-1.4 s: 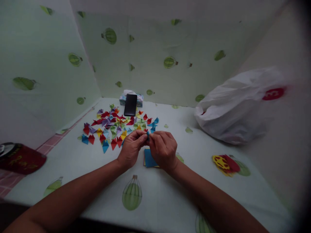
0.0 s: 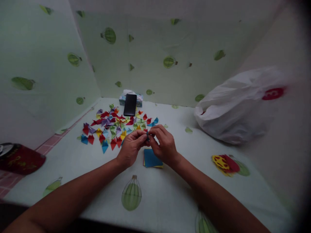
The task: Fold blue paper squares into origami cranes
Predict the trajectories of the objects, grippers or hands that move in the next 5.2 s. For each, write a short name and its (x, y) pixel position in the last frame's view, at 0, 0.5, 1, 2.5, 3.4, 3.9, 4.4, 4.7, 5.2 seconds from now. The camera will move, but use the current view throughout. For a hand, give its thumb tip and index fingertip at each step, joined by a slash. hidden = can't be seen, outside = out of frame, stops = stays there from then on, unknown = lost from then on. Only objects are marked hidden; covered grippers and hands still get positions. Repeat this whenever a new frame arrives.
small blue folded origami paper: (148, 137) (148, 137) (148, 137) (148, 136) (143, 131) (148, 135) stops
left hand: (148, 135)/(146, 135) (149, 136)/(148, 136) (149, 136)/(147, 136) (149, 135)/(146, 136) (144, 131)/(142, 131) (148, 134)/(147, 135) stops
right hand: (151, 135)/(149, 138) (151, 136)/(150, 138) (151, 135)/(149, 137) (151, 136)/(148, 140) (147, 137)/(142, 137) (149, 134)/(150, 135) (147, 137)/(151, 140) (147, 136)/(150, 135) (148, 136)/(149, 138)

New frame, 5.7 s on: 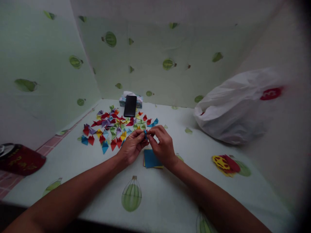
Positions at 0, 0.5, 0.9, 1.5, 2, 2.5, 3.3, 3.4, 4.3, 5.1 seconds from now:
right hand: (150, 134)/(147, 137) (150, 134)/(149, 139) (150, 134)/(150, 139) (148, 135)/(149, 138) (147, 136)/(151, 137) (146, 136)/(150, 136) (144, 136)/(148, 139) (144, 135)/(148, 138) (146, 136)/(149, 135) (148, 133)/(149, 134)

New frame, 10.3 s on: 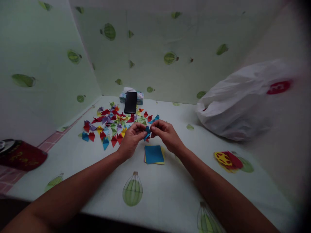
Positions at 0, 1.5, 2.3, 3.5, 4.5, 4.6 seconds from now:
left hand: (149, 132)/(144, 128) (148, 132)/(146, 128) (147, 131)/(144, 127) (146, 131)/(145, 127) (143, 130)/(148, 128) (143, 130)/(148, 128)
right hand: (150, 128)/(152, 130) (151, 129)/(152, 128) (151, 130)/(149, 130) (149, 131)/(144, 130) (148, 133)/(148, 131) (148, 132)/(149, 131)

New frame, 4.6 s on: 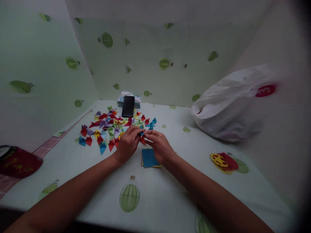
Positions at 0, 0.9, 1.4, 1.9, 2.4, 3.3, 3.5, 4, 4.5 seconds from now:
left hand: (139, 133)/(145, 131) (141, 135)/(145, 134) (142, 135)/(145, 135) (144, 136)/(145, 138) stops

